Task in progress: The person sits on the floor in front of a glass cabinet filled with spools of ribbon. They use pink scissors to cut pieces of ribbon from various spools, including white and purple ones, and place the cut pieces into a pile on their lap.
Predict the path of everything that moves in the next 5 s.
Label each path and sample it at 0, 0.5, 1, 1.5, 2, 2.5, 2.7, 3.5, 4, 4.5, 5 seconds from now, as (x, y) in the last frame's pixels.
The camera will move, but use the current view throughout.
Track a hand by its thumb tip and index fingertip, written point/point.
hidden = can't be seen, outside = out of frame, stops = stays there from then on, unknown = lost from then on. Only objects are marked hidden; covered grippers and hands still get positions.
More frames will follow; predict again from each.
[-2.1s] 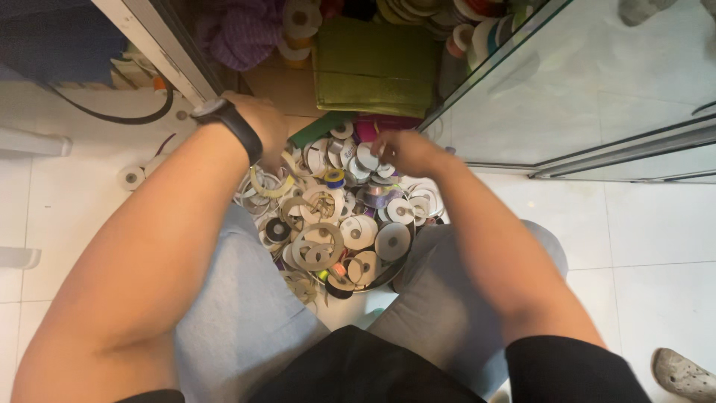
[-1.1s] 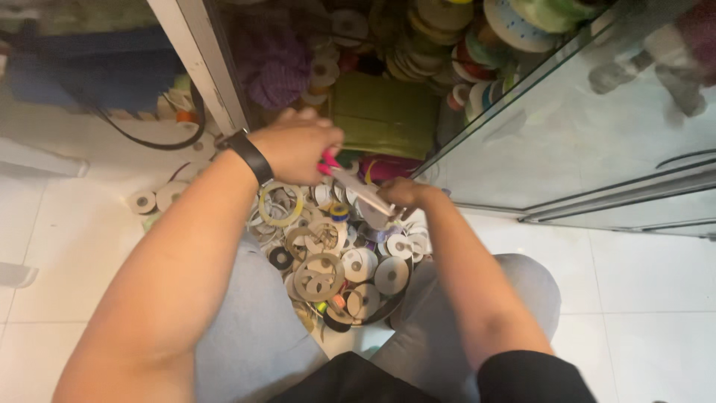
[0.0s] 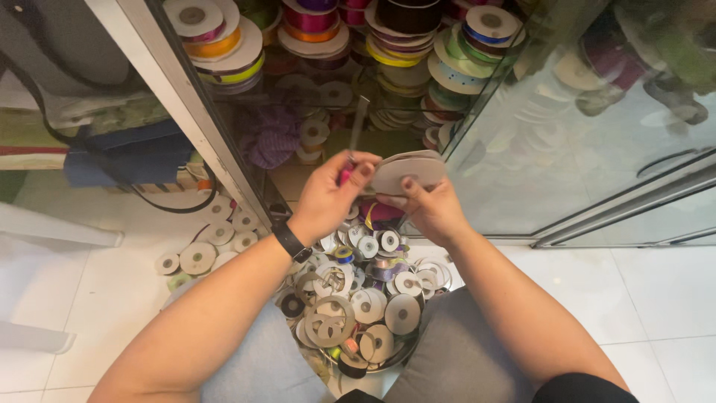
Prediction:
pink-handled scissors: (351, 157) (371, 188) (381, 173) (378, 196) (356, 202) (375, 186) (374, 185) (369, 193) (369, 182) stops
white cardboard spool of dark brown ribbon: (407, 174) (418, 165) (434, 154) (438, 167) (434, 175) (431, 176) (429, 176) (428, 180) (427, 175) (421, 184) (412, 194)
left hand: (375, 169)/(375, 160) (370, 209)/(369, 173) (361, 182)/(361, 168) (351, 190)/(364, 188) (381, 235)/(372, 190) (386, 221)/(379, 167) (384, 224)/(376, 167) (381, 228)/(378, 167) (371, 214)/(366, 167) (370, 213)/(364, 164) (365, 211)/(357, 169)
right hand: (400, 178)/(398, 163) (416, 163)/(399, 151) (433, 153)/(427, 145) (432, 169)/(432, 156) (427, 188)/(428, 177) (418, 188)/(423, 178) (420, 187)/(424, 179) (419, 188)/(426, 177) (419, 184)/(422, 166) (416, 192)/(428, 184) (409, 203)/(420, 195)

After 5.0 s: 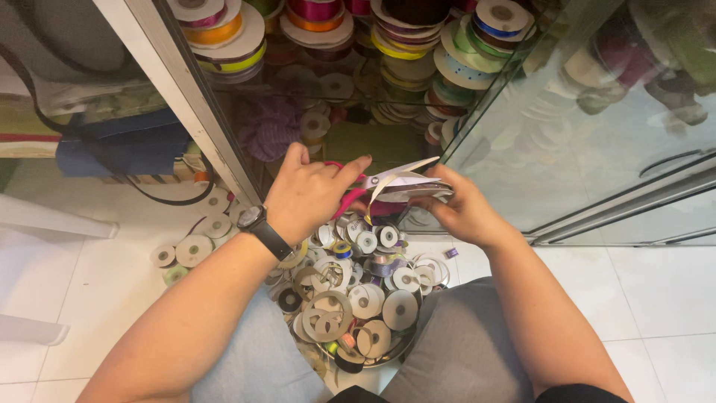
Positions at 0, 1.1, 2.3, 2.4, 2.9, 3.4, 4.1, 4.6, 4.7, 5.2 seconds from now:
white cardboard spool of dark brown ribbon: (416, 190) (429, 180) (437, 173) (440, 175) (435, 180) (425, 190) (434, 180) (428, 188) stops
left hand: (369, 206)/(362, 163) (375, 207)/(369, 163) (357, 190)/(357, 176) (365, 193)/(361, 175) (368, 196)/(363, 176) (364, 194)/(358, 177) (369, 191)/(372, 168) (364, 196)/(363, 170) (367, 197)/(366, 169) (356, 192)/(355, 178)
right hand: (414, 199)/(424, 191) (416, 189)/(432, 179) (424, 189)/(439, 152) (426, 189)/(440, 153) (416, 192)/(433, 178) (411, 199)/(425, 188) (420, 191)/(431, 181) (416, 198)/(429, 188) (414, 198)/(426, 189) (414, 199)/(420, 186)

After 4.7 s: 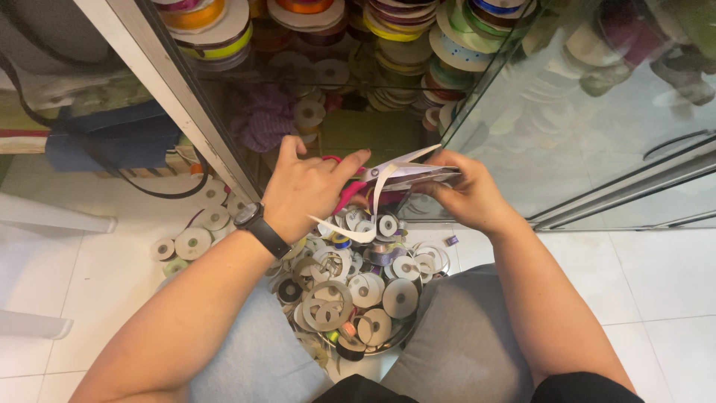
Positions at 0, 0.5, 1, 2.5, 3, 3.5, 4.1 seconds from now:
pink-handled scissors: (373, 174) (374, 175) (371, 169) (375, 173) (372, 170) (372, 176) (335, 129)
left hand: (363, 187)/(361, 158) (352, 182)/(350, 167) (368, 194)/(363, 157) (364, 181)/(362, 152) (358, 170)/(359, 150) (356, 172)/(357, 147) (369, 174)/(361, 133)
right hand: (411, 187)/(423, 177) (410, 187)/(416, 175) (415, 177)/(423, 168) (423, 175)/(429, 167) (423, 172)/(430, 165) (424, 179)/(428, 172) (414, 173)/(417, 166)

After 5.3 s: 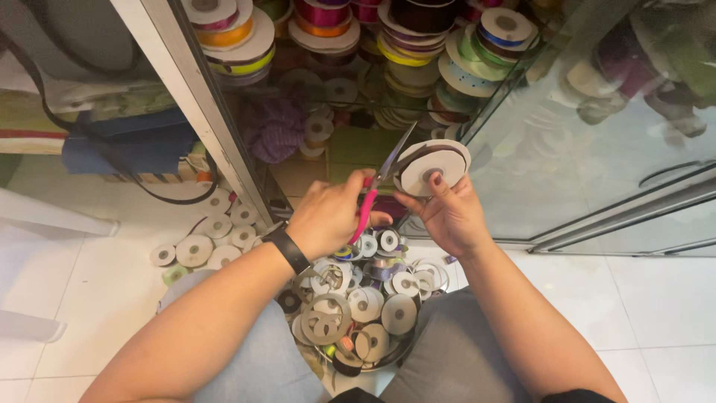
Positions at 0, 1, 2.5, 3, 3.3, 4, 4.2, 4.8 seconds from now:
white cardboard spool of dark brown ribbon: (432, 169) (431, 177) (431, 177) (430, 185) (421, 192) (430, 187) (433, 181) (426, 188)
left hand: (393, 217)/(370, 176) (375, 212)/(354, 187) (372, 215)/(361, 184) (362, 208)/(357, 179) (362, 216)/(356, 187) (373, 224)/(361, 194) (380, 224)/(366, 193) (377, 226)/(368, 179)
right hand: (432, 171)/(432, 156) (423, 180)/(439, 166) (420, 182)/(429, 170) (418, 191)/(427, 180) (409, 202)/(416, 194) (423, 201)/(433, 181) (426, 184)/(439, 173) (418, 190)/(432, 180)

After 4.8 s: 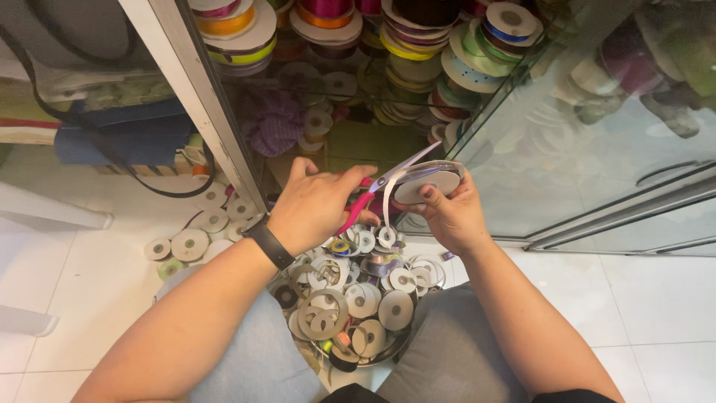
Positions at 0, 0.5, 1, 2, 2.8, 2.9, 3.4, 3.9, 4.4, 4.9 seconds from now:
pink-handled scissors: (378, 185) (378, 185) (381, 188) (383, 200) (369, 186) (374, 188) (378, 195) (382, 197) (381, 197) (378, 188)
white cardboard spool of dark brown ribbon: (428, 184) (435, 180) (427, 193) (422, 206) (433, 190) (435, 190) (429, 200) (427, 201) (430, 199) (436, 186)
left hand: (379, 221)/(370, 173) (371, 219)/(359, 191) (375, 220)/(365, 183) (374, 238)/(371, 194) (360, 220)/(351, 190) (365, 223)/(356, 191) (369, 233)/(363, 188) (377, 235)/(374, 174) (375, 235)/(365, 194) (371, 224)/(360, 188)
right hand: (421, 185)/(435, 176) (429, 182)/(444, 173) (417, 198)/(429, 188) (407, 214)/(414, 200) (422, 200)/(435, 179) (426, 198)/(438, 180) (417, 204)/(424, 192) (418, 207)/(424, 192) (417, 206)/(424, 194) (430, 188)/(437, 174)

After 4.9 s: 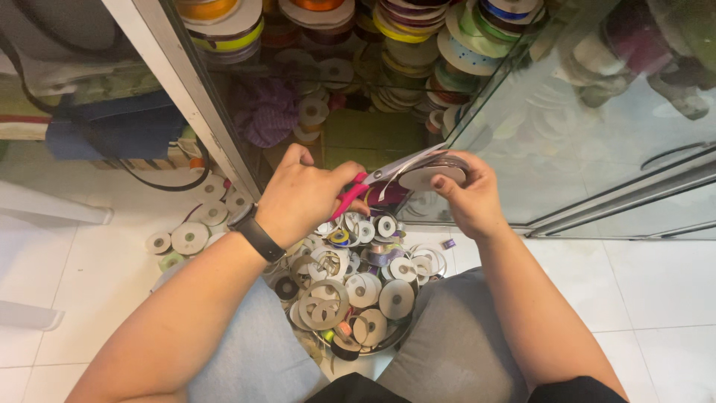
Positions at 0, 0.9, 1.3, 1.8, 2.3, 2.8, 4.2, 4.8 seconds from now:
pink-handled scissors: (374, 177) (379, 183) (382, 188) (379, 182) (377, 183) (341, 141) (361, 147) (372, 174)
white cardboard spool of dark brown ribbon: (433, 174) (429, 184) (427, 193) (427, 187) (428, 187) (417, 176) (408, 181) (418, 175)
left hand: (366, 214)/(355, 177) (371, 219)/(365, 173) (372, 219)/(366, 179) (370, 210)/(362, 170) (366, 213)/(354, 184) (374, 181)/(370, 145) (384, 190)/(366, 144) (378, 214)/(366, 161)
right hand: (427, 175)/(435, 161) (416, 190)/(420, 178) (408, 197)/(415, 188) (413, 194)/(417, 179) (413, 191)/(417, 180) (416, 175)/(417, 162) (405, 189)/(420, 153) (416, 181)/(437, 152)

